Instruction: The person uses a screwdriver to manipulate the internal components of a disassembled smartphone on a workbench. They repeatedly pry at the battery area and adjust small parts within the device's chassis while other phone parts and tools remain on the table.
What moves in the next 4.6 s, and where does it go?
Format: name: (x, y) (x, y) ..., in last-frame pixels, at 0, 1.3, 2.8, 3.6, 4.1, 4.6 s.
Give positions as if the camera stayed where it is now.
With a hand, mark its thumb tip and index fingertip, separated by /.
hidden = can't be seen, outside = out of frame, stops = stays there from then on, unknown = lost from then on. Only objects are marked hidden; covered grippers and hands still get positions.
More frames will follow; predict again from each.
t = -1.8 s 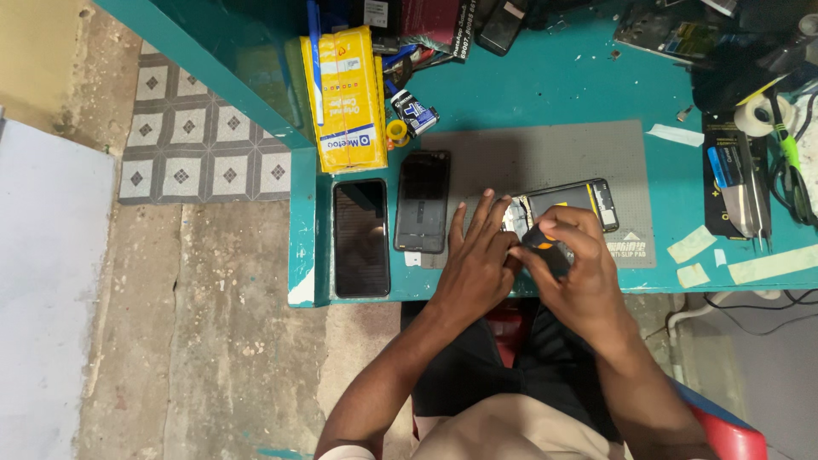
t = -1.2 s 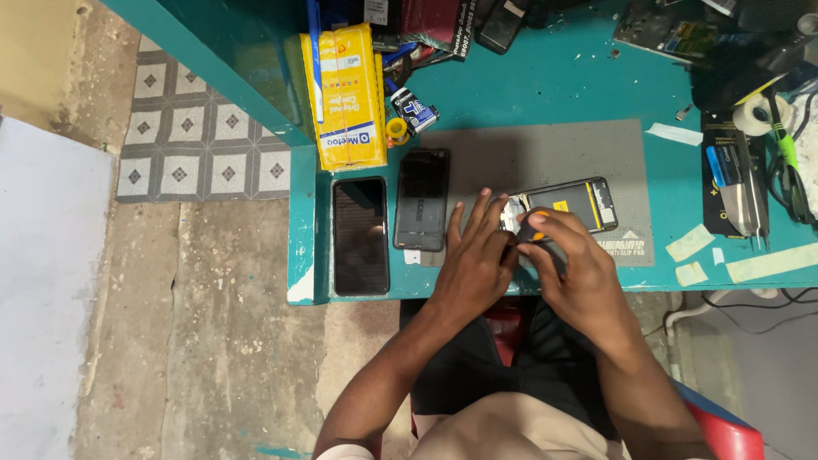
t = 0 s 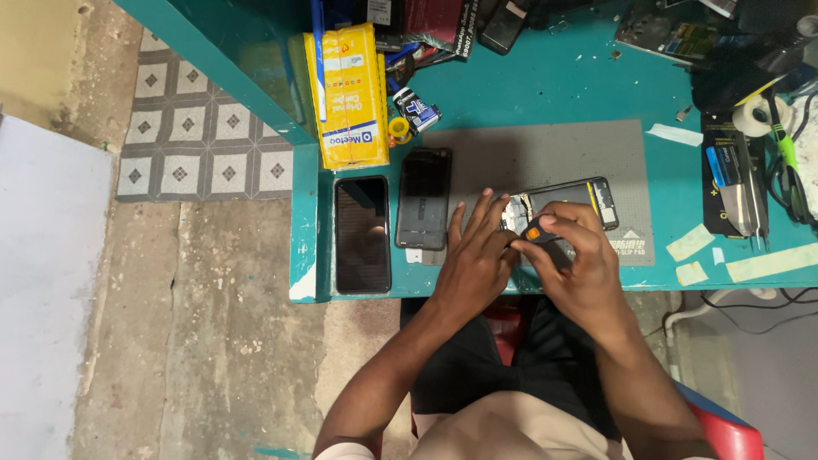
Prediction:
black and orange screwdriver: (537, 235) (535, 239) (536, 236) (549, 237) (634, 222) (621, 222)
right hand: (517, 246)/(547, 216) (514, 252)/(539, 221) (520, 254)/(547, 221) (544, 254)/(566, 221) (600, 236)/(679, 216) (592, 241)/(670, 214)

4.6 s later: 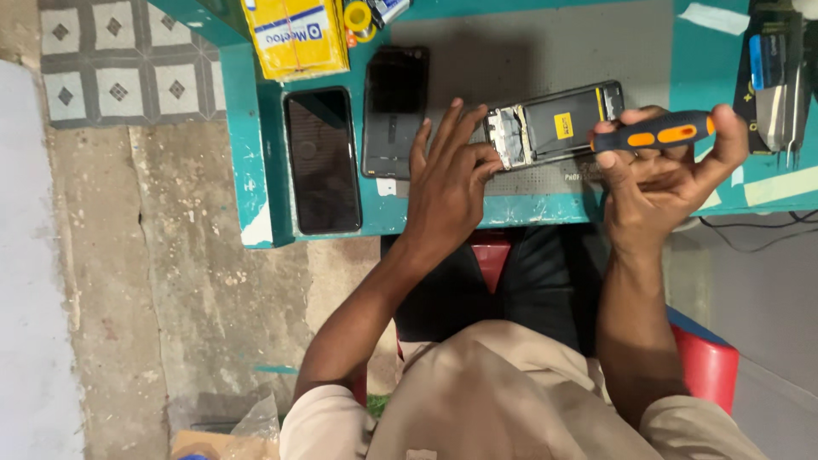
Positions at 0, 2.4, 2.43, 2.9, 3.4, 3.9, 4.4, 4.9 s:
black and orange screwdriver: (645, 134) hidden hidden hidden (643, 144) (576, 143) (560, 152) (552, 153)
left hand: (497, 166)/(491, 162) (372, 129)/(376, 136) (372, 130)/(377, 136) (387, 134)/(382, 138) (424, 156)/(427, 142) (495, 192)/(487, 144) (493, 192)/(488, 155) (494, 193)/(490, 155)

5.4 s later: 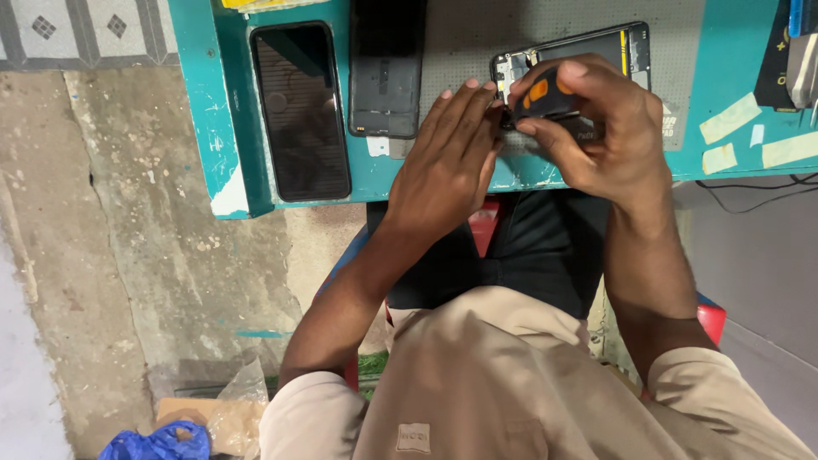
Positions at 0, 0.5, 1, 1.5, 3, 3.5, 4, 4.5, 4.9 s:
black and orange screwdriver: (544, 100) (524, 113) (538, 106) (534, 97) (539, 120) (540, 115) (545, 93) (552, 83) (541, 102)
right hand: (519, 120)/(560, 67) (495, 138)/(535, 90) (547, 111)/(553, 84) (514, 124)/(544, 73) (505, 137)/(561, 101) (506, 135)/(565, 92) (516, 129)/(570, 68) (525, 117)/(577, 48) (517, 136)/(555, 79)

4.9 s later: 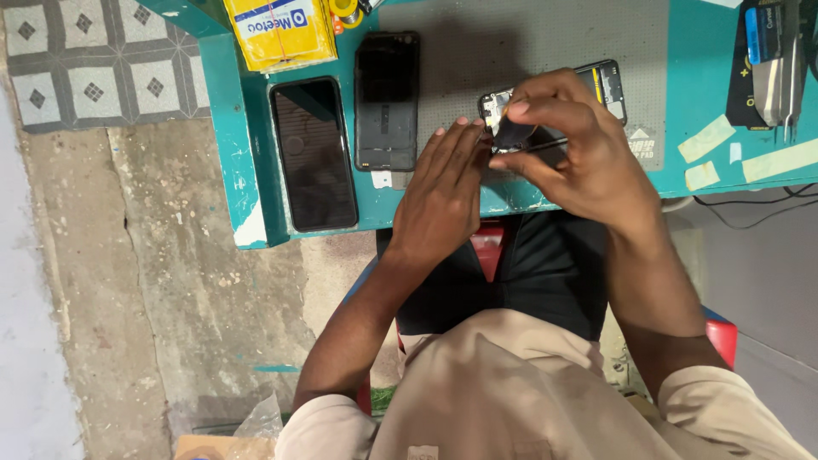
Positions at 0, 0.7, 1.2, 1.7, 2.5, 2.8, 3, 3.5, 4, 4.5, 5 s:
black and orange screwdriver: (513, 130) (514, 132) (514, 132) (511, 135) (510, 154) stops
right hand: (498, 162)/(519, 109) (505, 160)/(522, 120) (502, 162)/(527, 122) (501, 160)/(525, 119) (508, 168)/(508, 137) (494, 167)/(516, 133) (504, 166)/(512, 129) (492, 169)/(511, 134) (494, 167)/(523, 127) (487, 170)/(505, 131) (488, 171)/(508, 128)

